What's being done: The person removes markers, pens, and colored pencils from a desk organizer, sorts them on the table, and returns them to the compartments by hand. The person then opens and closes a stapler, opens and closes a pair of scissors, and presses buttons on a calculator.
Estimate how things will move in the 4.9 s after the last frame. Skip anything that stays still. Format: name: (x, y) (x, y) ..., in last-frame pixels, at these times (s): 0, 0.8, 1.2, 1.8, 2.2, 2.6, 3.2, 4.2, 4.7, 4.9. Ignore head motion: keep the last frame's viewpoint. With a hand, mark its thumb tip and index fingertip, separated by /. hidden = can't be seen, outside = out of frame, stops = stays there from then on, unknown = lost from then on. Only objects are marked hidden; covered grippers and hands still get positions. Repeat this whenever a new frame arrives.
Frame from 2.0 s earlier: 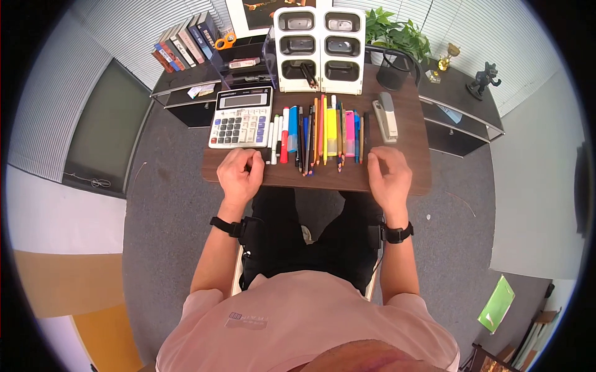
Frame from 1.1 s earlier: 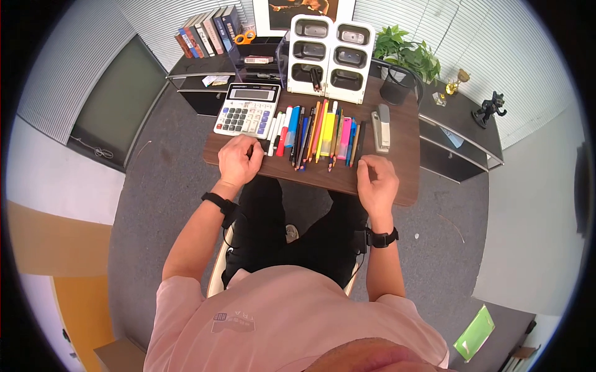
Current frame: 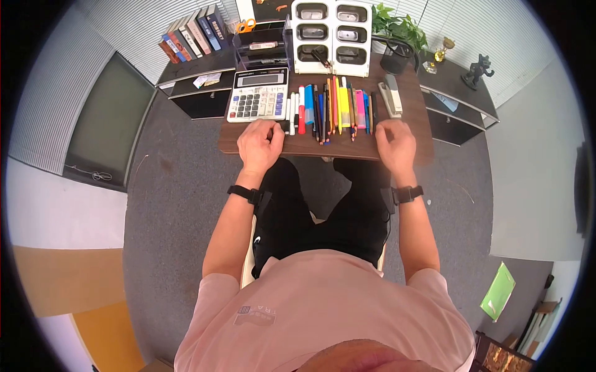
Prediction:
left hand: (277, 126)/(274, 130) (149, 233)/(199, 70) (147, 153)/(178, 91) (177, 67)/(190, 48) (254, 119)/(252, 130) (257, 122)/(253, 127) stops
right hand: (380, 127)/(381, 128) (379, 127)/(380, 128) (379, 127)/(380, 128) (380, 127)/(380, 128) (381, 129)/(382, 128) (381, 128)/(382, 127) (380, 127)/(381, 126) (353, 76)/(345, 58) (325, 72)/(317, 60) (322, 68)/(317, 60)

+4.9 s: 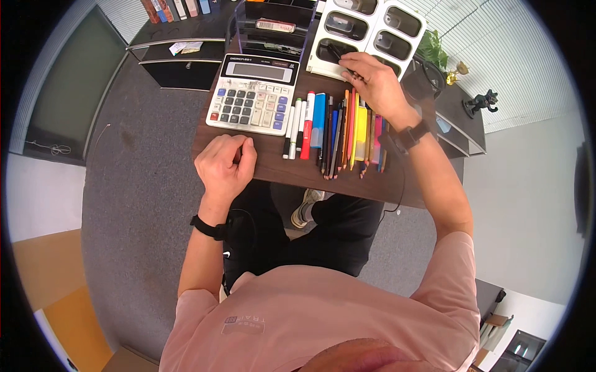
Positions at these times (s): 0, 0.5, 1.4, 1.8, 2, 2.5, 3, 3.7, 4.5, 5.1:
bunch of dark colored pencils: (342, 60) (380, 93) (372, 128) (369, 133) stops
right hand: (345, 76)/(342, 63) (386, 121)/(389, 107) (369, 171)/(378, 152) (428, 162)/(426, 154) (428, 161)/(422, 156) (425, 159)/(420, 156) (423, 158)/(420, 156) (422, 159)/(420, 156) (461, 210)/(472, 189) (515, 351)/(505, 360)

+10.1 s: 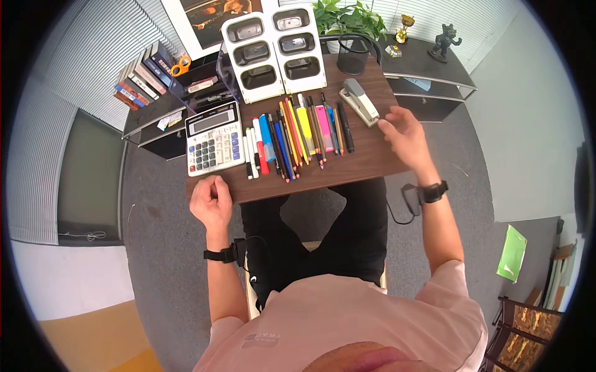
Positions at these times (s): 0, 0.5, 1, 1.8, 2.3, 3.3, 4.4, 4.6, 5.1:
black mesh pen cup: (353, 55) (353, 55) (374, 47) (419, 198) (425, 196) (350, 53) (345, 58) stops
left hand: (218, 178)/(216, 180) (216, 177)/(217, 181) (216, 177)/(217, 180) (408, 234)/(414, 212) (409, 227)/(416, 209) (221, 172)/(221, 171) (223, 169)/(221, 168) stops
right hand: (381, 121)/(392, 109) (360, 61)/(383, 38) (360, 59)/(388, 24) (441, 195)/(414, 189) (447, 195)/(423, 183) (342, 52)/(371, 31) (362, 115)/(377, 92) (364, 113)/(376, 94) (379, 126)/(379, 123)

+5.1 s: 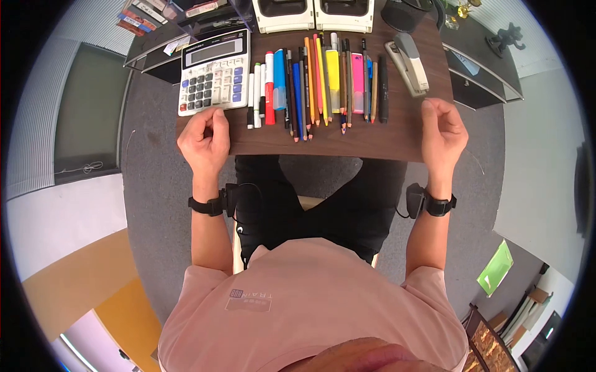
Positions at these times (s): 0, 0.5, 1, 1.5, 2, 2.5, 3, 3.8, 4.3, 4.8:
right hand: (426, 103)/(426, 99) (418, 103)/(418, 100) (390, 109)/(395, 93) (309, 132)/(317, 84) (299, 140)/(296, 91) (303, 141)/(304, 91) (309, 136)/(316, 87) (388, 109)/(401, 85) (373, 115)/(385, 87) (373, 117)/(383, 94)

